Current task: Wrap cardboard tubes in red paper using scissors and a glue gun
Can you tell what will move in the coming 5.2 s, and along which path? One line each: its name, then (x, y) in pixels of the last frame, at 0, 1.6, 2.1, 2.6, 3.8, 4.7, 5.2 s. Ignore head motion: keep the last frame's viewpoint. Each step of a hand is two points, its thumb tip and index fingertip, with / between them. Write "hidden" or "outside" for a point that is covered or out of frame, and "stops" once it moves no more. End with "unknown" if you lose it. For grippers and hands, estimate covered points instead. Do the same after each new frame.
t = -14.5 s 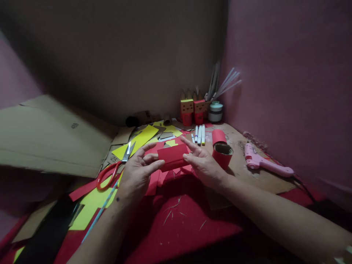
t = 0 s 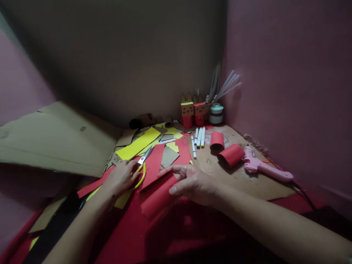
long red paper-wrapped tube: (159, 197) (190, 173) (185, 170) (187, 172) (187, 178) stops
pink glue gun: (264, 166) (264, 166) (255, 158) hidden (212, 185) (212, 182) (220, 181)
left hand: (143, 170)/(142, 167) (180, 167)/(183, 164) (177, 165)/(177, 160) (178, 166)/(180, 162) (176, 171)/(185, 169) (179, 170)/(186, 170) (180, 170)/(186, 170)
right hand: (173, 193)/(163, 175) (236, 180)/(226, 172) (265, 167)/(256, 150) unknown

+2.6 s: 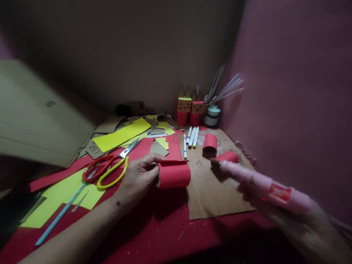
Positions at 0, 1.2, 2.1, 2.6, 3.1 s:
long red paper-wrapped tube: (174, 175) (173, 182) stops
pink glue gun: hidden (203, 195) (204, 193) (212, 192) (217, 190)
left hand: (165, 167)/(168, 163) (162, 173)/(173, 171) stops

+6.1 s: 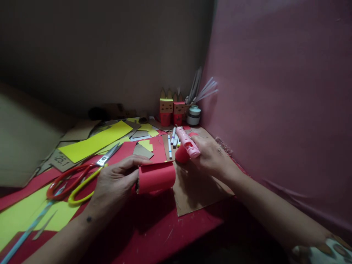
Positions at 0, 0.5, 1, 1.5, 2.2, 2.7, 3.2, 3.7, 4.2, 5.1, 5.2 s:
long red paper-wrapped tube: (156, 177) (158, 179) (157, 179) (157, 179) (157, 180) (154, 180) (153, 176) (155, 180) (156, 182) (161, 192) (159, 193)
pink glue gun: (187, 142) (210, 130) (216, 154) (223, 158) stops
left hand: (147, 169)/(150, 163) (151, 170)/(153, 166) (153, 169)/(153, 164) (155, 172)/(152, 164) (152, 173)/(150, 166) (154, 174)/(152, 162) (159, 177)/(154, 160) (157, 177)/(152, 166) (157, 181)/(154, 169) (155, 185)/(156, 181) (155, 185)/(156, 182)
right hand: (190, 149)/(188, 150) (207, 140)/(210, 142) (220, 158)/(219, 154) (172, 176)/(167, 158) (174, 169)/(165, 164) (172, 171)/(166, 165) (172, 167)/(165, 170) (170, 173)/(164, 176) (173, 176)/(163, 174) (174, 180)/(163, 177) (174, 182)/(162, 179)

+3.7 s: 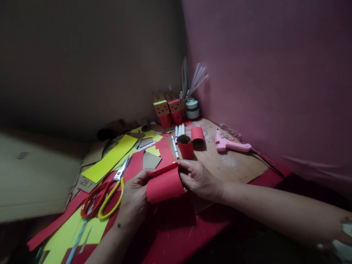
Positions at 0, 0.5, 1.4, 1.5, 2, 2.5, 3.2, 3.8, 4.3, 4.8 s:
long red paper-wrapped tube: (165, 184) (166, 186) (170, 195) (169, 197) (173, 185) (162, 173) (156, 170) (156, 167) (154, 165) (159, 164)
left hand: (166, 181)/(160, 170) (167, 185)/(162, 173) (164, 189)/(163, 186) (164, 189)/(163, 187) (157, 170)/(160, 185) (157, 171)/(161, 169) (158, 174)/(159, 167) (157, 172)/(158, 164) (156, 173)/(156, 162) (160, 174)/(160, 167)
right hand: (178, 174)/(172, 178) (181, 176)/(170, 177) (182, 181)/(169, 181) (182, 183)/(168, 183) (185, 179)/(173, 179) (178, 165)/(180, 171) (158, 174)/(153, 167) (160, 174)/(156, 169) (165, 159)/(161, 170) (165, 165)/(161, 170)

